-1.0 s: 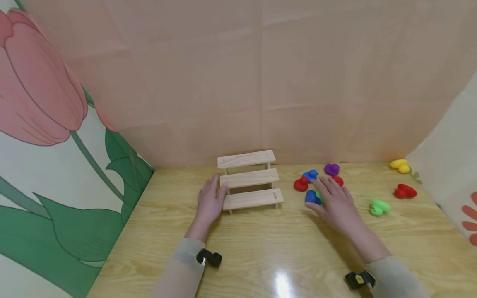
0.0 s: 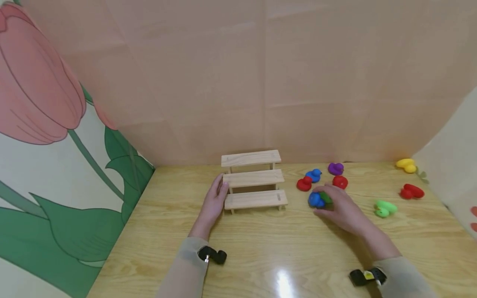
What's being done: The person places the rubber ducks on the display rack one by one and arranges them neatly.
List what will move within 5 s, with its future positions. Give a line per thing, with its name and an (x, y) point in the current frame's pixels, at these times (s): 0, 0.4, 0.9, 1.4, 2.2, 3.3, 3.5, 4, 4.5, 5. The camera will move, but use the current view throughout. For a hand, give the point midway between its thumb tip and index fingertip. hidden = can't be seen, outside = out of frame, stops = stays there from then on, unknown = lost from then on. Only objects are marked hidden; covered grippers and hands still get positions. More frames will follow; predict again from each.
blue rubber duck: (317, 199) (317, 199) (314, 202) (314, 202) (320, 187) (285, 165) (277, 164) (259, 161) (246, 161) (242, 160)
right hand: (323, 202) (323, 201) (323, 203) (322, 201) (325, 187) (292, 165) (284, 164) (266, 161) (252, 160) (248, 159)

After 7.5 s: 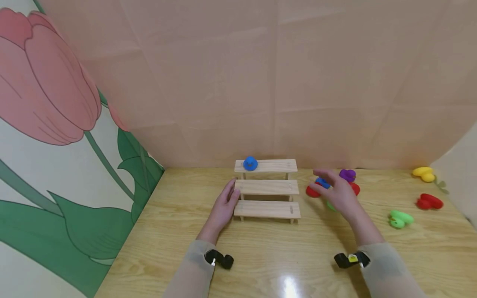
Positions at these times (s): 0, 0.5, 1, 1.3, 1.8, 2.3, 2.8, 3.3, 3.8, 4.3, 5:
red rubber duck: (313, 191) (313, 191) (313, 190) (312, 192) (311, 196) (312, 196) (312, 196) (315, 180) (305, 167) (281, 163) (268, 164)
right hand: (320, 177) (321, 185) (322, 188) (322, 190) (321, 196) (319, 195) (319, 194) (322, 181) (312, 169) (287, 165) (273, 164)

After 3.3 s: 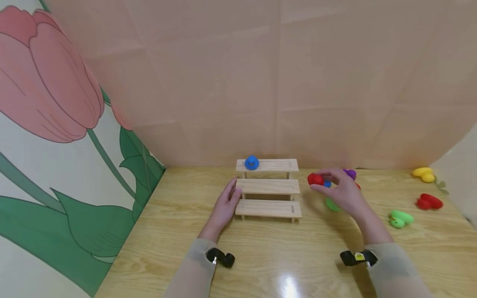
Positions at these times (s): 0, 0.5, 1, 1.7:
red rubber duck: (316, 180) (306, 167) (282, 163) (269, 163)
right hand: (323, 180) (313, 168) (289, 164) (274, 163)

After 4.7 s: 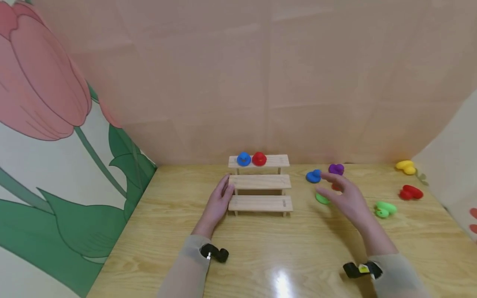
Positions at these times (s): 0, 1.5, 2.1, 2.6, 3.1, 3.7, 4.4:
green rubber duck: (323, 197) (322, 200) (321, 201) (319, 198) (308, 187) (295, 169) (282, 158)
right hand: (328, 181) (328, 195) (328, 197) (327, 195) (315, 185) (303, 169) (290, 158)

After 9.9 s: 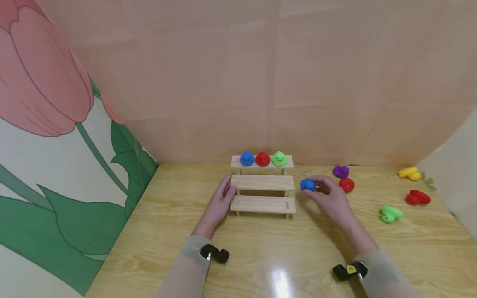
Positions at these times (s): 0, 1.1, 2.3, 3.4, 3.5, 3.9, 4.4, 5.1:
blue rubber duck: (308, 185) (264, 180) (247, 181) stops
right hand: (315, 184) (271, 181) (252, 181) (261, 182) (265, 182) (283, 180) (296, 177) (336, 166)

